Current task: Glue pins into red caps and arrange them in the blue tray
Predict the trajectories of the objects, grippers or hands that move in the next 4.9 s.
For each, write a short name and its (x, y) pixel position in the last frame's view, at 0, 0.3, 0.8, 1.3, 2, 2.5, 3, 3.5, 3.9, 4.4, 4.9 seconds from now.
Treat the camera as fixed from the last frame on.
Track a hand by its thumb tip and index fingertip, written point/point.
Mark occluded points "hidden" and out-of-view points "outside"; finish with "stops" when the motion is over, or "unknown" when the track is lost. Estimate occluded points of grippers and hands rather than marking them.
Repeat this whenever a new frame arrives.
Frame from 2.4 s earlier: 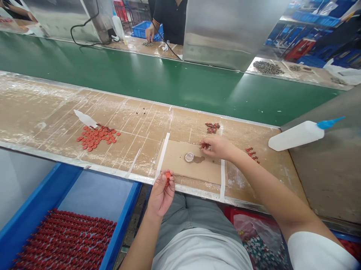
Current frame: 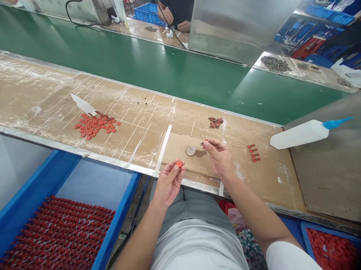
red round cap: (179, 164) (186, 168) (182, 170) (180, 171) (179, 171) (180, 171) (186, 172) (191, 170) (191, 169) (195, 168) (198, 171)
red and metal pin: (204, 143) (199, 161) (189, 169) (187, 169) (185, 170) (186, 171) (193, 173) (197, 171) (198, 170) (202, 168) (204, 167)
left hand: (178, 166)/(178, 161) (183, 170)/(183, 164) (180, 171)/(181, 165) (178, 171)/(179, 165) (178, 171)/(178, 166) (179, 174)/(179, 167) (186, 174)/(187, 168) (189, 172)/(189, 166) (189, 171)/(188, 169) (193, 170)/(191, 168) (195, 173)/(192, 171)
right hand: (204, 144)/(206, 140) (199, 166)/(201, 159) (190, 174)/(192, 165) (187, 174)/(190, 165) (185, 175)/(188, 167) (185, 175)/(187, 168) (191, 175)/(194, 171) (195, 174)/(197, 169) (195, 173)/(198, 168) (197, 170)/(200, 166) (199, 171)/(201, 164)

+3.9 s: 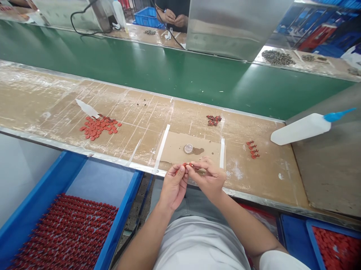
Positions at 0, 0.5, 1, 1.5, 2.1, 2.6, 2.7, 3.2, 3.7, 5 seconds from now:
red round cap: (184, 165) (187, 164) (189, 166) (188, 167) (191, 172) (191, 172) (192, 172) (208, 176) (258, 160) (256, 161)
red and metal pin: (190, 165) (194, 163) (195, 163) (193, 163) (196, 168) (196, 168) (196, 168) (214, 171) (263, 160) (260, 160)
red round cap: hidden hidden hidden hidden hidden hidden hidden hidden (184, 171) (195, 176)
red round cap: hidden hidden hidden hidden hidden hidden hidden hidden (183, 175) (193, 182)
left hand: (184, 167)/(183, 165) (187, 167)/(186, 165) (190, 169)/(187, 167) (187, 169)/(185, 168) (191, 175)/(187, 174) (191, 175)/(187, 173) (191, 176)/(187, 173) (183, 168)/(186, 169) (181, 166)/(190, 159) (190, 166)/(203, 164)
right hand: (189, 169)/(192, 164) (192, 166)/(194, 162) (193, 168)/(196, 160) (192, 168)/(194, 161) (192, 173)/(193, 161) (194, 175)/(196, 165) (194, 175)/(195, 165) (212, 176)/(214, 168) (262, 163)/(264, 161) (199, 180)/(195, 173)

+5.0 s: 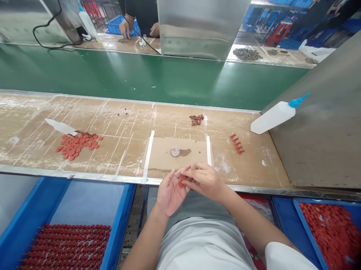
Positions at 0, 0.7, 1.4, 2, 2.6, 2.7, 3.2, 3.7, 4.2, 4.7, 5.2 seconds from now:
red round cap: (183, 178) (182, 176) (174, 174) (174, 173) (173, 175) (173, 175) (173, 173) (164, 164) (161, 161) stops
red and metal pin: hidden hidden hidden (188, 118) (185, 124) (185, 125) (184, 125) (187, 132) (192, 139) (177, 145) (175, 147)
left hand: (176, 169)/(189, 165) (179, 176)/(183, 170) (171, 175)/(172, 170) (172, 176)/(173, 170) (171, 178)/(172, 170) (171, 178)/(172, 171) (171, 176)/(172, 169) (162, 167)/(162, 160) (160, 163)/(159, 157) (162, 164)/(162, 158) (162, 164)/(162, 158)
right hand: (187, 181)/(182, 175) (184, 181)/(182, 172) (195, 115)/(192, 110) (187, 122)/(187, 119) (185, 128)/(184, 125) (185, 127)/(184, 128) (186, 127)/(181, 124) (184, 134)/(185, 131) (191, 142)/(190, 139) (176, 148)/(175, 144) (176, 150)/(173, 146)

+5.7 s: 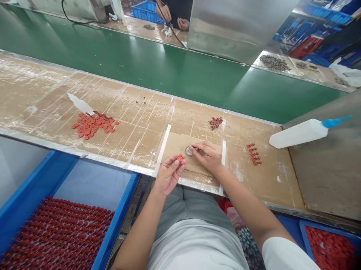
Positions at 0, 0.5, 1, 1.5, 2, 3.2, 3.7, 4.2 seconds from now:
red round cap: (180, 158) (185, 161) (186, 166) (186, 167) (185, 167) (184, 167) (186, 167) (188, 167)
red and metal pin: (194, 148) (206, 147) (194, 164) (192, 165) (191, 165) (190, 166) (192, 166) (195, 166)
left hand: (179, 161)/(179, 155) (184, 165)/(184, 159) (184, 169)/(185, 162) (183, 169)/(184, 163) (182, 168)/(184, 163) (183, 169)/(184, 163) (185, 170)/(185, 164) (188, 171)/(187, 164)
right hand: (193, 150)/(191, 146) (207, 150)/(209, 144) (195, 170)/(197, 163) (193, 171)/(195, 164) (192, 171)/(194, 164) (192, 172)/(192, 166) (192, 172)/(193, 167) (194, 171)/(196, 164)

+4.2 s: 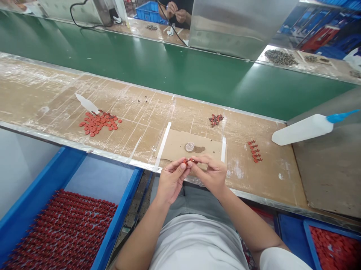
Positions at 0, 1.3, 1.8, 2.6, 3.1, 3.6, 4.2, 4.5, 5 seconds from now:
red round cap: (186, 161) (186, 162) (189, 161) (190, 162) (193, 166) (221, 163) (260, 166) stops
red and metal pin: (192, 160) (191, 159) (195, 158) (196, 157) (197, 161) (226, 160) (265, 167) stops
red round cap: hidden hidden hidden hidden hidden (187, 178) (191, 175) (193, 175) (200, 178)
left hand: (185, 165)/(184, 158) (184, 164)/(183, 163) (190, 166)/(189, 161) (189, 164)/(188, 161) (193, 169)/(191, 167) (188, 164)/(197, 165) (193, 166)/(198, 165) (193, 164)/(201, 164) (193, 161)/(209, 161)
right hand: (191, 165)/(192, 158) (190, 164)/(191, 157) (193, 161)/(196, 155) (194, 161)/(198, 152) (194, 164)/(196, 159) (223, 163)/(226, 158) (265, 167)/(269, 166) (263, 167)/(269, 165) (204, 188)/(204, 178)

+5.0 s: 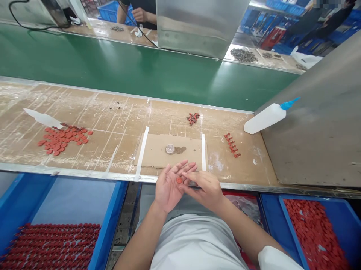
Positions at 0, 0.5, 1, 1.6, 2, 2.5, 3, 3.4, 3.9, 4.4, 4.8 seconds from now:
red round cap: (179, 180) (175, 180) (174, 177) (158, 176) (148, 174) (151, 166) (152, 162) (154, 161) (155, 161) (157, 162) (157, 167)
red and metal pin: hidden hidden hidden hidden (195, 123) (195, 127) (174, 141) (172, 145) (171, 146) (173, 147) (163, 163)
left hand: (171, 164)/(187, 161) (167, 166)/(181, 162) (172, 178)/(175, 168) (157, 178)/(157, 171) (148, 177)/(146, 171) (150, 169)/(148, 163) (153, 164)/(152, 158) (153, 163)/(152, 158) (155, 164)/(154, 157) (157, 165)/(156, 159) (156, 170)/(157, 165)
right hand: (185, 189)/(183, 180) (177, 184)/(176, 175) (177, 181)/(174, 176) (189, 125)/(193, 123) (190, 126)/(192, 123) (192, 130)/(191, 128) (173, 144)/(172, 140) (171, 148)/(170, 144) (170, 149)/(168, 147) (173, 151)/(175, 145) (163, 168)/(165, 160)

